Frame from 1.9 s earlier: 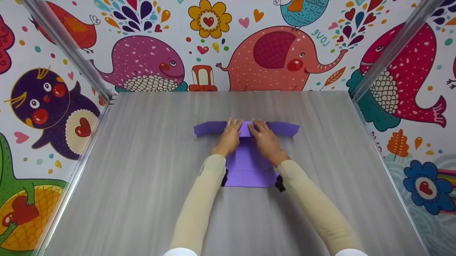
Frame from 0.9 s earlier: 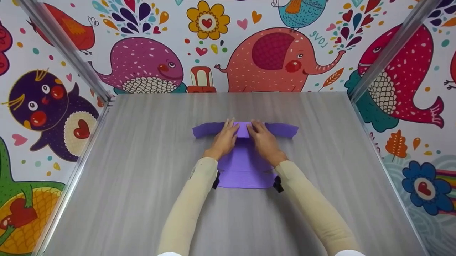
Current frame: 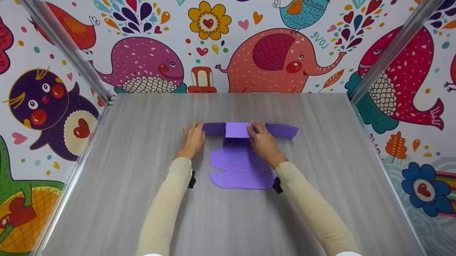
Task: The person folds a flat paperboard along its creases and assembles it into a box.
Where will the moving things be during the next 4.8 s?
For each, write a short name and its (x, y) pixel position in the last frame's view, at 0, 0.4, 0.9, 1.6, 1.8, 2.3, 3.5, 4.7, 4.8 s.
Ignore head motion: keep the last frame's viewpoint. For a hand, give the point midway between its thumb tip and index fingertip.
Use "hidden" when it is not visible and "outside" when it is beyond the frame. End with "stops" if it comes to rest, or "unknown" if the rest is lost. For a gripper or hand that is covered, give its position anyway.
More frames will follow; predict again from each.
left hand: (204, 130) (202, 134) (204, 138) (210, 143) (213, 146) (218, 148) (226, 144) (226, 136) (226, 136)

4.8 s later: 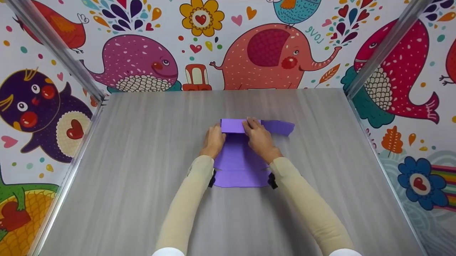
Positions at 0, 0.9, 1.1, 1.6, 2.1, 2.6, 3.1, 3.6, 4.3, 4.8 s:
left hand: (221, 135) (222, 137) (222, 137) (220, 137) (221, 132) (234, 127) stops
right hand: (247, 132) (247, 132) (247, 132) (246, 132) (247, 132) (248, 132) (247, 132) (249, 128) (286, 125) (284, 135)

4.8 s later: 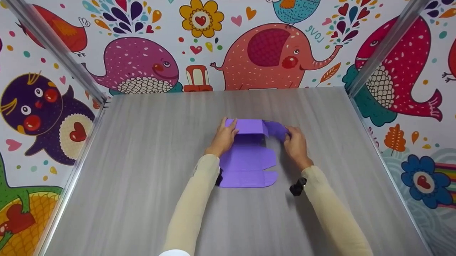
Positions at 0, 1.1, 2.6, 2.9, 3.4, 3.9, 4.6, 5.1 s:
right hand: (285, 134) (272, 144) (259, 143) (260, 139) (256, 139) (261, 134) stops

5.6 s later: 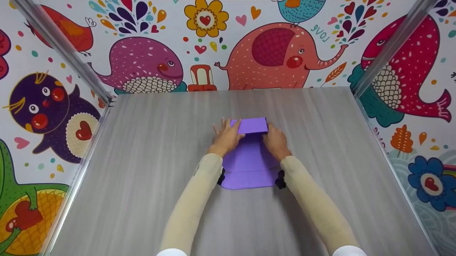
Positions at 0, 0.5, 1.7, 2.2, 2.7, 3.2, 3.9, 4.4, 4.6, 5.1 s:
purple paperboard box: (250, 146) (254, 142) (262, 137) (258, 133) (253, 141) (251, 143) (252, 147) stops
left hand: (242, 130) (232, 128) (236, 148) (226, 138) (226, 145) (227, 155) (232, 161) (230, 160) (227, 160) (215, 141)
right hand: (266, 135) (260, 144) (247, 157) (261, 157) (267, 157) (269, 154) (271, 157) (272, 157) (274, 156) (290, 142)

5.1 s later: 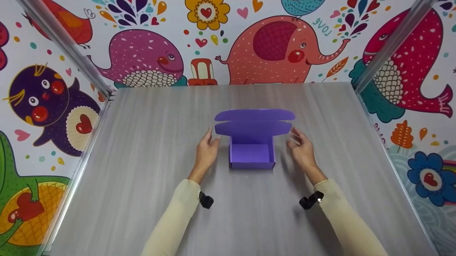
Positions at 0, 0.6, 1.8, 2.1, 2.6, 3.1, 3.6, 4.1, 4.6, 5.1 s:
purple paperboard box: (252, 142) (252, 141) (252, 146) (252, 147) (253, 151) (253, 153) (252, 154) stops
left hand: (215, 135) (218, 139) (230, 143) (231, 143) (232, 148) (232, 155) (228, 163) (218, 140) (233, 144) (234, 154)
right hand: (291, 137) (289, 139) (278, 146) (278, 147) (280, 153) (279, 161) (282, 164) (292, 142) (271, 143) (267, 153)

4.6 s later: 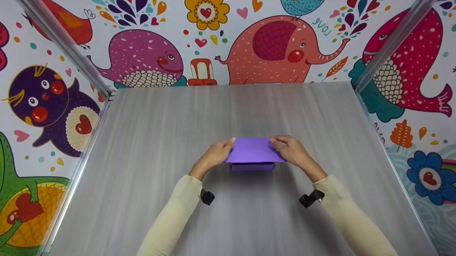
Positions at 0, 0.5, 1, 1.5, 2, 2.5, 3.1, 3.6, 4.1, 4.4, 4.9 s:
left hand: (233, 144) (234, 154) (234, 157) (235, 157) (234, 157) (218, 159) (220, 161) (218, 153) (235, 153) (233, 151) (229, 155)
right hand: (271, 142) (268, 153) (267, 156) (267, 156) (267, 156) (283, 153) (286, 157) (276, 161) (279, 151) stops

